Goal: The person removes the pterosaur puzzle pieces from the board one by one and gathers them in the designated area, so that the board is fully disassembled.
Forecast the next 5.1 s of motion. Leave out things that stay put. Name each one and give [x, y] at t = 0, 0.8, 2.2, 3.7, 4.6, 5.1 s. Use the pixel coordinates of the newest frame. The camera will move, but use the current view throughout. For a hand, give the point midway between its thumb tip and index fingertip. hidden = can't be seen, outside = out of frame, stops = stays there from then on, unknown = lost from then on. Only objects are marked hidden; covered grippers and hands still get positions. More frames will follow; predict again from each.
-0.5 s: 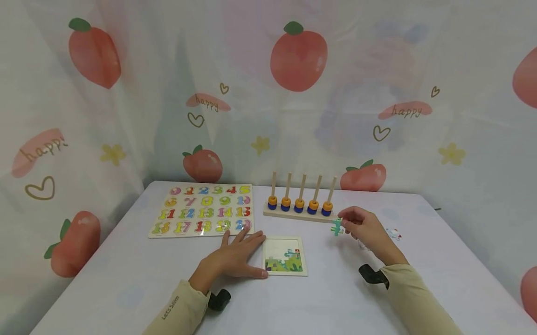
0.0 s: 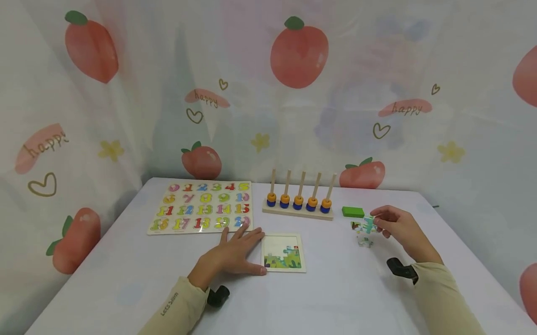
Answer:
teal and white center puzzle piece: [369, 225] [382, 243] stops
teal puzzle piece with red spot: [292, 250] [292, 250] [292, 250] [291, 249] [295, 244] [323, 241]
right hand: [380, 217] [391, 235] [324, 232] [301, 249] [307, 242] [334, 240]

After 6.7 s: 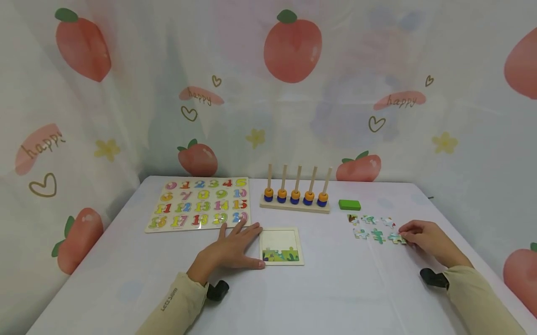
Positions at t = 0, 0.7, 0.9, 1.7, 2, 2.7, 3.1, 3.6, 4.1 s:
right hand: [408, 233] [409, 229] [404, 223] [347, 216] [329, 219] [291, 237] [282, 246] stops

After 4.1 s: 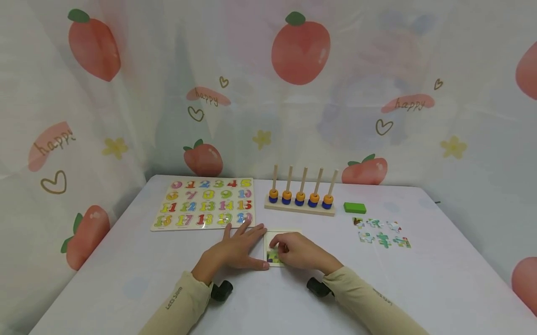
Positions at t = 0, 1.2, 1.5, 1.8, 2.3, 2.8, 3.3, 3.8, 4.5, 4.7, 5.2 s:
green and purple corner puzzle piece: [273, 256] [273, 255] [272, 255] [272, 254] [273, 253] [291, 248] [321, 246] [356, 236] [373, 249] stops
right hand: [285, 250] [286, 249] [284, 248] [282, 248] [284, 245] [303, 241] [332, 240] [366, 231] [383, 243] stops

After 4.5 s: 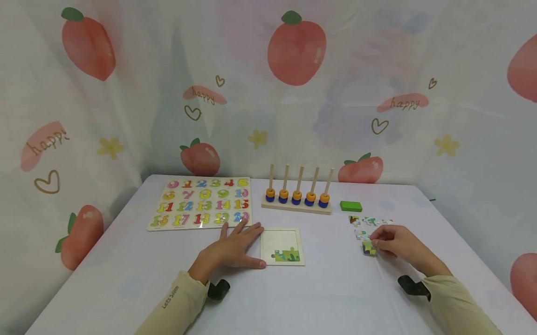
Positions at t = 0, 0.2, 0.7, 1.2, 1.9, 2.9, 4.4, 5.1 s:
green and light blue edge puzzle piece: [281, 256] [281, 256] [281, 256] [281, 256] [281, 256] [281, 256] [281, 255] [292, 248]
right hand: [379, 241] [379, 245] [379, 245] [369, 236] [332, 226] [292, 247] [294, 250] [306, 242]

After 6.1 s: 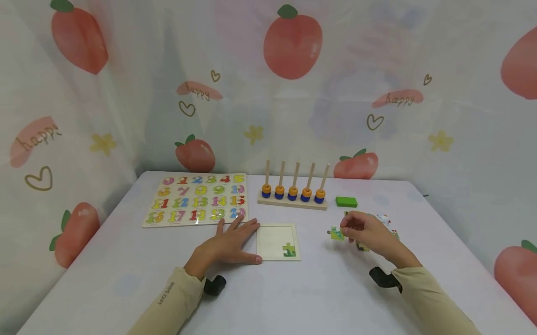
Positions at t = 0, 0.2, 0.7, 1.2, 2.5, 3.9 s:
green and light blue edge puzzle piece: [336, 234] [349, 229] [373, 233] [381, 245] stops
right hand: [349, 229] [361, 226] [385, 230] [393, 241] [371, 232] [299, 241]

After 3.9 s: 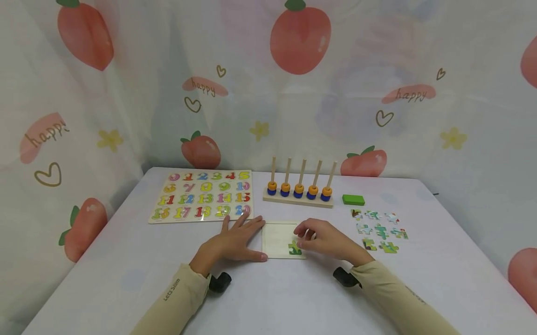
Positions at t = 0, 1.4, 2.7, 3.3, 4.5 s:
green leafy corner puzzle piece: [295, 248] [297, 245] [350, 237] [382, 229] [406, 236]
right hand: [305, 240] [308, 237] [357, 229] [390, 221] [414, 228]

